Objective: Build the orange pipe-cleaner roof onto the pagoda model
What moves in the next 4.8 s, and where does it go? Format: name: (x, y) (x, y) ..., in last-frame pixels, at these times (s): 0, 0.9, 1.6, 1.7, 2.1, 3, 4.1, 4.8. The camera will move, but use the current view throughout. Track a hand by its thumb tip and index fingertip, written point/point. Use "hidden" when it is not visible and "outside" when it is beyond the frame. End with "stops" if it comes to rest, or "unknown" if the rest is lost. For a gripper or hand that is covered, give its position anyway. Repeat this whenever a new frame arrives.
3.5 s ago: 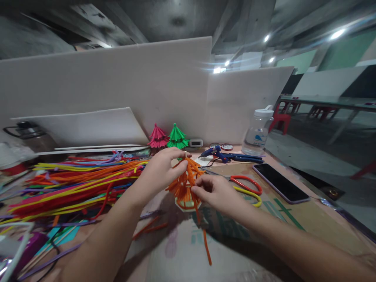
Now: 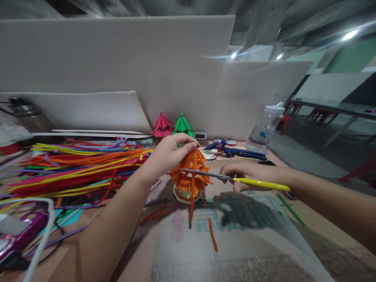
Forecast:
red and yellow handled scissors: (234, 180) (235, 173) (234, 168) stops
orange pipe-cleaner piece: (192, 200) (192, 200) (189, 241) (176, 227) (208, 179) (235, 162) (237, 167) (230, 162)
left hand: (197, 144)/(198, 148) (194, 141)/(194, 143) (195, 141)/(193, 144) (195, 141)/(193, 144) (194, 139)/(194, 141) (203, 164)/(192, 179) (196, 155)/(189, 165) (170, 122)/(176, 141)
right hand: (229, 193)/(228, 186) (236, 177)/(230, 164) (177, 241)/(186, 223) (183, 231)/(183, 228) (210, 185)/(213, 187) (230, 150)/(228, 153) (229, 158)/(230, 162) (225, 156)/(220, 155)

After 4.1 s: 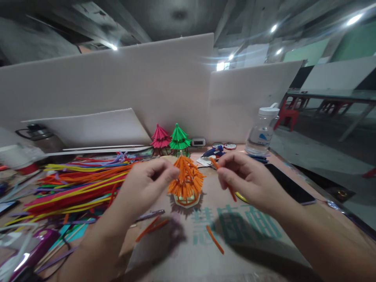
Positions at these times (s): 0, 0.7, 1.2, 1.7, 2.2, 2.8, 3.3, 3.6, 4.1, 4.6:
blue hot glue gun: (215, 151) (215, 151) (215, 151) (215, 151) (215, 151) (215, 151) (215, 151) (215, 153) (226, 150) (219, 161)
orange pipe-cleaner piece: (224, 179) (220, 172) (191, 198) (173, 202) (117, 162) (152, 145) (150, 143) (155, 145) (171, 153) (172, 151)
left hand: (182, 171)/(178, 180) (149, 147)/(159, 162) (123, 143)/(146, 154) (158, 162)/(172, 173) (136, 142)/(139, 156) (165, 146)/(162, 154) (166, 142)/(158, 154) (175, 150)/(167, 155) (184, 154)/(184, 159) (182, 153)/(184, 158)
right hand: (214, 172)/(216, 175) (215, 168)/(211, 166) (194, 205)/(200, 218) (189, 211)/(193, 221) (198, 220)/(194, 225) (233, 159)/(235, 163) (224, 163)/(222, 154) (219, 160)/(219, 154) (221, 156)/(221, 156) (218, 179)/(217, 173)

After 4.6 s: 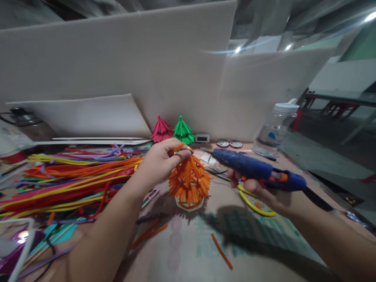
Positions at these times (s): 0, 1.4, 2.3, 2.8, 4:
blue hot glue gun: (254, 168) (240, 188) (240, 188) (245, 189) (254, 184)
right hand: (237, 188)/(233, 178) (223, 201)/(229, 189) (223, 200)/(227, 191) (223, 204)/(229, 190) (231, 203)/(229, 186)

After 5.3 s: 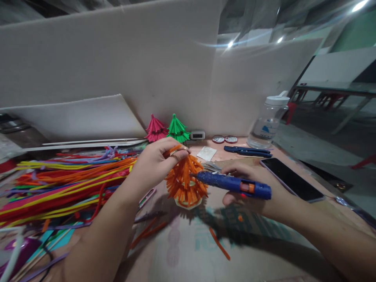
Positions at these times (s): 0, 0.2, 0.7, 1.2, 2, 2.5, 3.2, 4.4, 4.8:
orange pipe-cleaner pagoda model: (187, 181) (188, 182) (189, 182) (188, 182) (187, 183) (187, 183) (187, 183) (188, 183) (185, 188)
blue hot glue gun: (233, 184) (235, 183) (237, 180) (233, 184) (230, 188) (231, 186) (231, 187) (244, 158) (218, 144)
orange pipe-cleaner piece: (175, 148) (177, 150) (178, 151) (174, 148) (175, 148) (175, 148) (175, 149) (173, 148) (159, 129)
left hand: (186, 151)/(188, 157) (188, 152)/(189, 159) (190, 153)/(191, 159) (186, 151)/(188, 157) (187, 151)/(188, 158) (187, 151)/(189, 157) (188, 152)/(189, 158) (186, 150)/(185, 158) (162, 127)/(160, 140)
right hand: (219, 200)/(219, 180) (219, 200)/(221, 178) (221, 200)/(223, 177) (221, 199)/(222, 182) (219, 204)/(221, 188) (219, 203)/(222, 186) (220, 202)/(221, 186) (229, 168)/(237, 160) (214, 146)/(215, 144)

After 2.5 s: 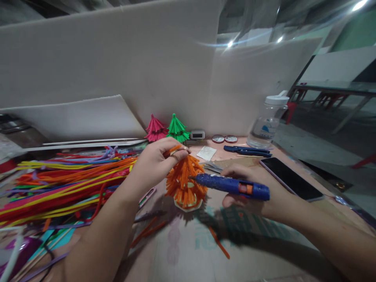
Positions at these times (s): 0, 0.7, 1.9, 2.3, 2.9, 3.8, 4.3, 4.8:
blue hot glue gun: (230, 186) (230, 186) (243, 157) (217, 144) (219, 146) stops
orange pipe-cleaner piece: (175, 148) (175, 149) (173, 148) (158, 129) (194, 189) (199, 174) stops
left hand: (187, 150)/(188, 157) (187, 151)/(188, 157) (186, 150)/(185, 157) (162, 127)/(160, 140) (188, 158)/(187, 159) (184, 150)/(184, 154) (187, 152)/(187, 154) (190, 152)/(189, 155)
right hand: (218, 202)/(221, 185) (220, 201)/(221, 185) (229, 168)/(237, 159) (213, 146)/(215, 143) (224, 141)/(218, 146) (205, 173)/(211, 187) (207, 186)/(215, 197) (210, 186)/(219, 198)

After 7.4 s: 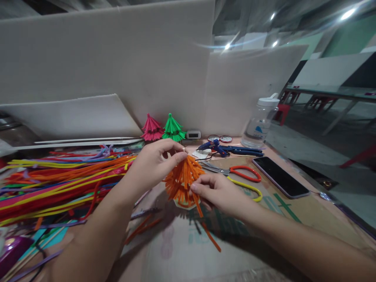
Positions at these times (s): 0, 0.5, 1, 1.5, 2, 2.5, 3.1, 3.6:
red and yellow handled scissors: (229, 173) (229, 173) (229, 173) (229, 174) (233, 174) (267, 207) (245, 197) (239, 195)
left hand: (185, 154)/(186, 156) (189, 169)/(188, 155) (192, 173)/(191, 153) (188, 155)/(191, 154) (191, 174)/(192, 148) (185, 184)/(193, 142) stops
right hand: (190, 186)/(195, 197) (189, 186)/(195, 199) (189, 189)/(193, 200) (233, 178)/(226, 169) (236, 180)/(231, 173) (264, 223)/(252, 203) (247, 213)/(237, 201) (244, 208)/(234, 201)

